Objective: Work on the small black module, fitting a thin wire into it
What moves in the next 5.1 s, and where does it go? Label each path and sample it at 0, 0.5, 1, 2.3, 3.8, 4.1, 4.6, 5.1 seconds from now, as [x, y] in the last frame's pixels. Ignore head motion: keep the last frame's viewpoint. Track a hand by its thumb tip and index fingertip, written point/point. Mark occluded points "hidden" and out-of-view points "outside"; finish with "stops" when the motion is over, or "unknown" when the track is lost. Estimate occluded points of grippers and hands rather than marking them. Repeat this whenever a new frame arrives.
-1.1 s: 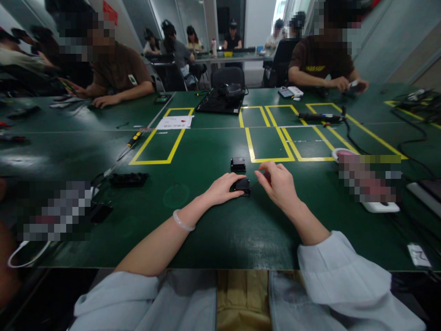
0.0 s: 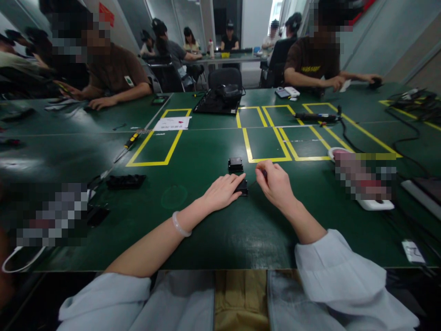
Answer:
left hand: [241, 193]/[246, 176] [239, 192]/[246, 178] [235, 196]/[243, 184] [234, 204]/[243, 183] stops

